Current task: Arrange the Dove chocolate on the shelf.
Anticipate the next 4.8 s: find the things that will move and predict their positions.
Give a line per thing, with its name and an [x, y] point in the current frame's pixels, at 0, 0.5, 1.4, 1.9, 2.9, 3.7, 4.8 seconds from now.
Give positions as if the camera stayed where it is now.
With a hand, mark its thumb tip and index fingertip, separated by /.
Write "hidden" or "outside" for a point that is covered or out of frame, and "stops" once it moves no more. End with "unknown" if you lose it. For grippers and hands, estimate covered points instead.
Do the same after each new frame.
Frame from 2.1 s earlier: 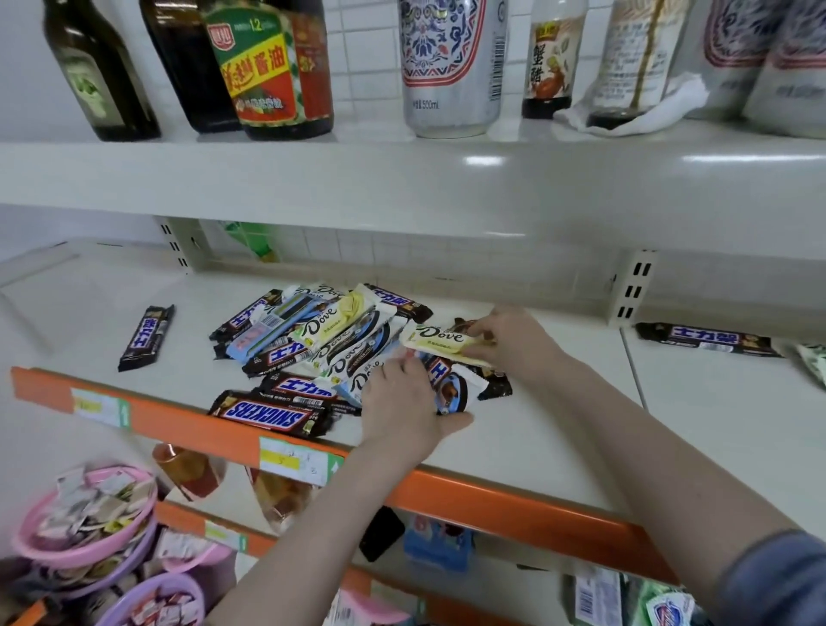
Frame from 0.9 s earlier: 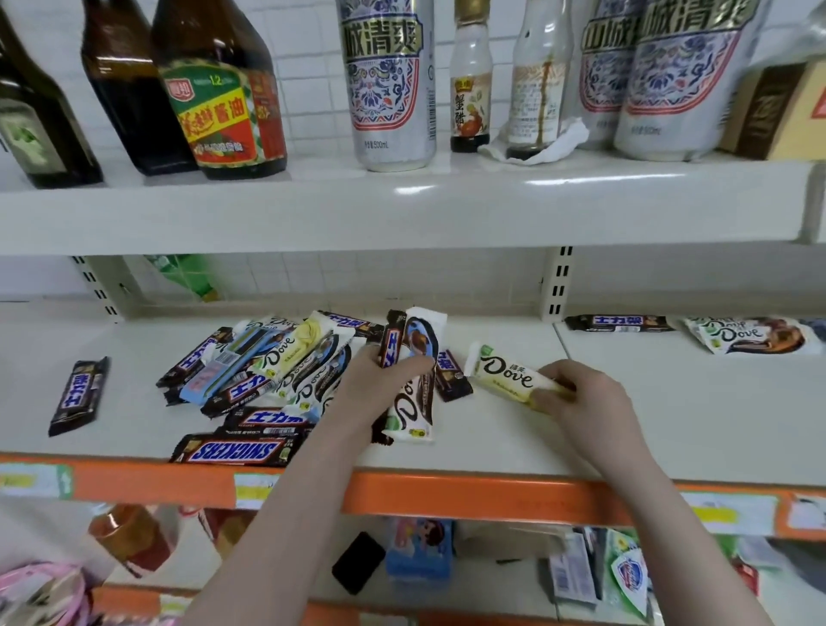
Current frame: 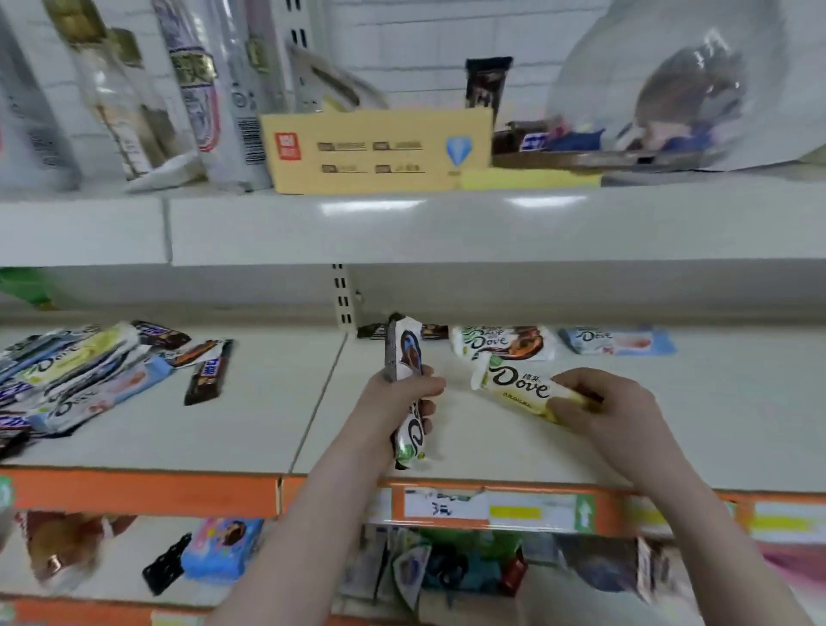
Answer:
yellow Dove bar: [527, 386] [601, 399] [758, 357] [715, 337] stops
white Dove bar with blue swirl: [409, 391] [523, 393] [773, 377] [762, 373] [768, 387] [786, 378] outside
Snickers bar: [391, 361] [497, 372] [688, 364] [685, 370] [708, 358] [677, 384] [753, 383]
left hand: [443, 385]/[433, 376] [557, 391]/[533, 381] [732, 367]/[735, 371] [704, 335]/[713, 365] [738, 358]/[751, 381] [720, 385]/[705, 373] [784, 372]/[786, 371]
right hand: [550, 402]/[544, 387] [633, 408]/[623, 401] [801, 370]/[768, 340] [746, 349]/[727, 333] [752, 354]/[728, 343] [775, 375]/[765, 366] outside

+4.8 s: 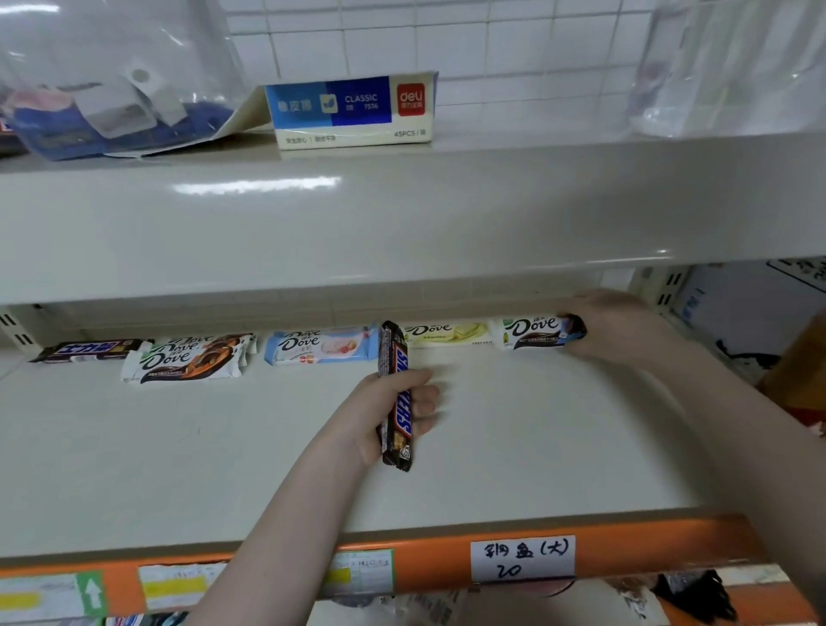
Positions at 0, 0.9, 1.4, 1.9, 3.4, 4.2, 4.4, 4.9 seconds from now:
white Dove bar with blue swirl: [539, 330] [552, 327] [550, 326] [579, 329] hidden hidden hidden hidden
Snickers bar: [396, 395] [395, 399] [419, 402] [421, 437] outside outside [24, 388] [87, 357]
left hand: [434, 379]/[429, 380] [434, 381]/[429, 382] [434, 356]/[463, 390] [446, 393]/[471, 431] outside outside outside [39, 373]/[45, 349]
right hand: [570, 341]/[567, 331] [577, 332]/[574, 329] [547, 330]/[546, 334] [457, 385]/[441, 355] outside outside [33, 411]/[40, 369] [88, 364]/[96, 349]

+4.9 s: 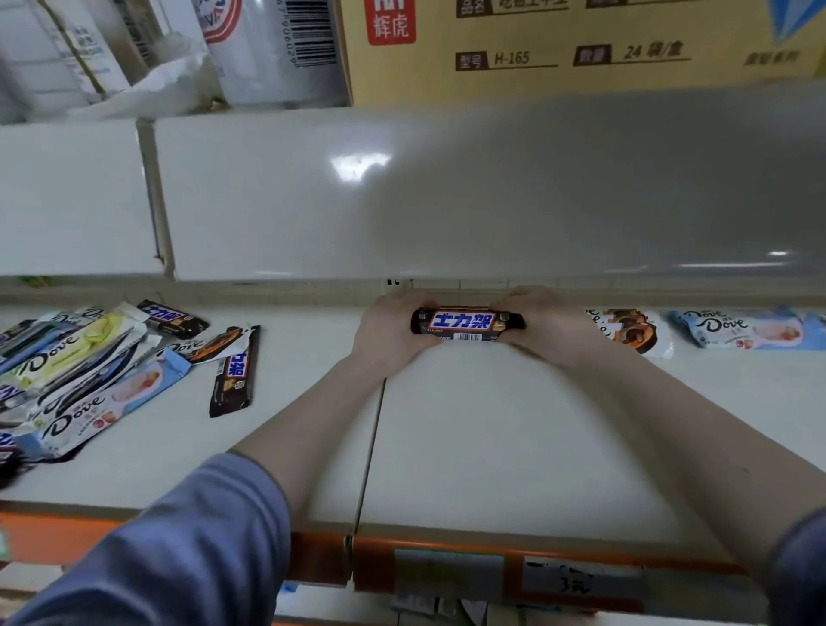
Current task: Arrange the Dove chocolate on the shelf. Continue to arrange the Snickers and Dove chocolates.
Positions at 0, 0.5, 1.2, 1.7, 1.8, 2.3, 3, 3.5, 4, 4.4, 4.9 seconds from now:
Snickers bar: [235, 372] [235, 372] [235, 372] [227, 369] [230, 368] [241, 368] [241, 387] [247, 402] [419, 410] [489, 395] [467, 340]
light blue and pink Dove bar: [108, 404] [108, 404] [105, 391] [117, 386] [126, 382] [135, 387] [131, 383] [91, 403] [306, 391] [389, 392] [363, 368]
white Dove bar with blue swirl: hidden hidden hidden hidden hidden [130, 363] [126, 369] [216, 388] [322, 411] [404, 407] [386, 385]
left hand: [441, 337]/[433, 311] [433, 330]/[415, 317] [130, 413]/[97, 384] [147, 397]/[111, 364] [152, 395]/[112, 366] [146, 399]/[130, 365] [144, 407]/[121, 387] [144, 402]/[127, 390] [359, 388]/[347, 374] [441, 383]/[428, 367] [407, 353]/[400, 354]
right hand: [496, 332]/[489, 315] [508, 326]/[503, 309] [243, 394]/[262, 371] [207, 375]/[235, 357] [212, 375]/[239, 355] [233, 378]/[244, 342] [236, 400]/[252, 385] [257, 419]/[256, 402] [444, 414]/[430, 406] [512, 418]/[503, 374] [504, 362]/[498, 324]

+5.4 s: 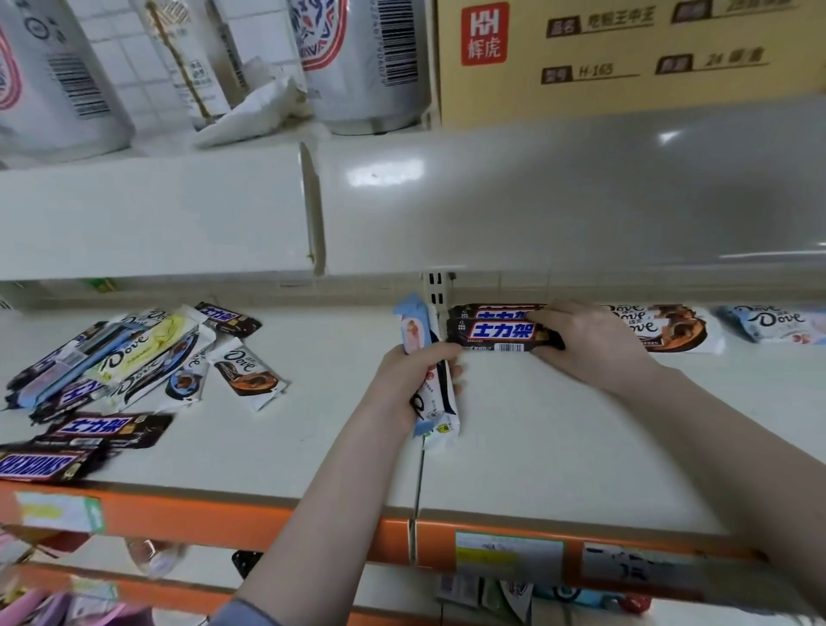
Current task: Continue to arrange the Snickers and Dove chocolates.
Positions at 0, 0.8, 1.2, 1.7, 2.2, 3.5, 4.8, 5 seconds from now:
light blue and pink Dove bar: [419, 364] [434, 365] [611, 397] outside outside outside outside outside
white Dove bar with blue swirl: [440, 381] [477, 382] [593, 422] outside outside outside outside outside
left hand: [462, 350]/[453, 351] [487, 369]/[476, 355] [638, 416]/[618, 389] outside outside outside outside outside
right hand: [538, 343]/[529, 314] [550, 361]/[542, 336] [680, 362]/[665, 348] outside outside outside outside outside

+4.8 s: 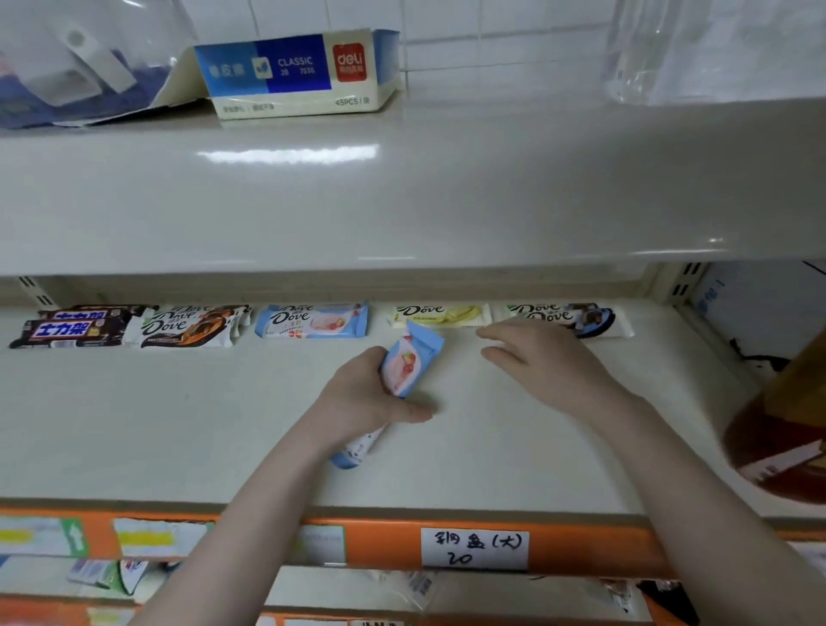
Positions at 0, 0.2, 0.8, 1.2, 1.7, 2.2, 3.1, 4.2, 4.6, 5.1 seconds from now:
light blue and pink Dove bar: [390, 391] [360, 401] [184, 391] [192, 404] [296, 334] [305, 330] [313, 333] stops
left hand: [432, 409]/[402, 382] [398, 429]/[370, 395] [155, 401]/[153, 385] [165, 400]/[163, 388] [202, 401]/[206, 375] [207, 401]/[207, 375] outside outside outside outside
right hand: [484, 346]/[475, 329] [413, 351]/[408, 352] [236, 374]/[239, 347] [228, 436]/[223, 384] [314, 353]/[311, 323] [323, 345]/[325, 322] [11, 440]/[49, 412] outside outside outside

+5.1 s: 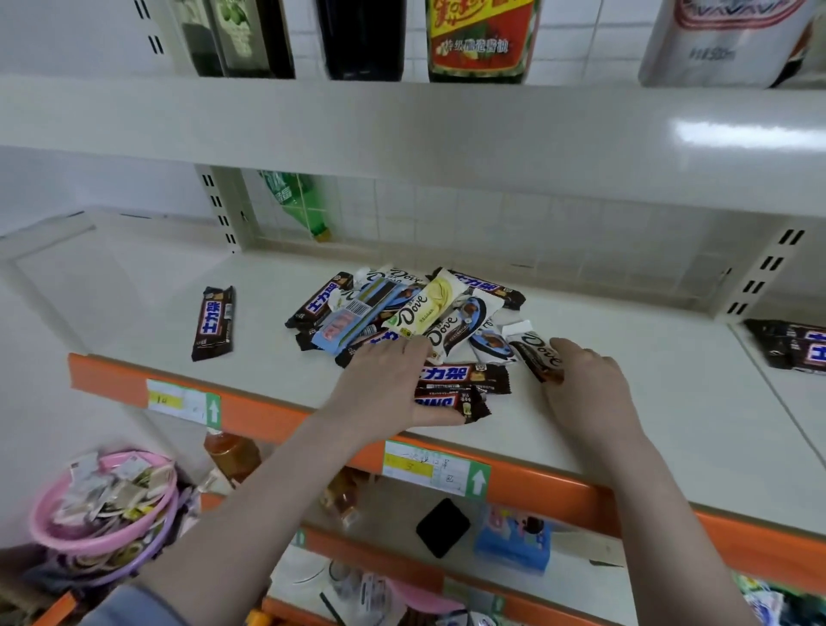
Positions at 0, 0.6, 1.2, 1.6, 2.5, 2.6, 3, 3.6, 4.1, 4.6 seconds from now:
white and brown Dove bar: [536, 352] [549, 362] [560, 370] [574, 374] [807, 444] outside outside outside outside outside
bunch of Snickers bars: [436, 391] [452, 397] [465, 382] [457, 350] [725, 457] outside outside outside outside outside
left hand: [468, 414]/[433, 351] [428, 425]/[444, 375] [443, 410]/[444, 369] [473, 372]/[463, 340] [649, 422]/[651, 392] [751, 430]/[739, 401] outside outside outside outside
right hand: [560, 384]/[553, 348] [570, 395]/[572, 362] [574, 382]/[576, 380] [596, 386]/[591, 365] outside outside outside outside outside outside

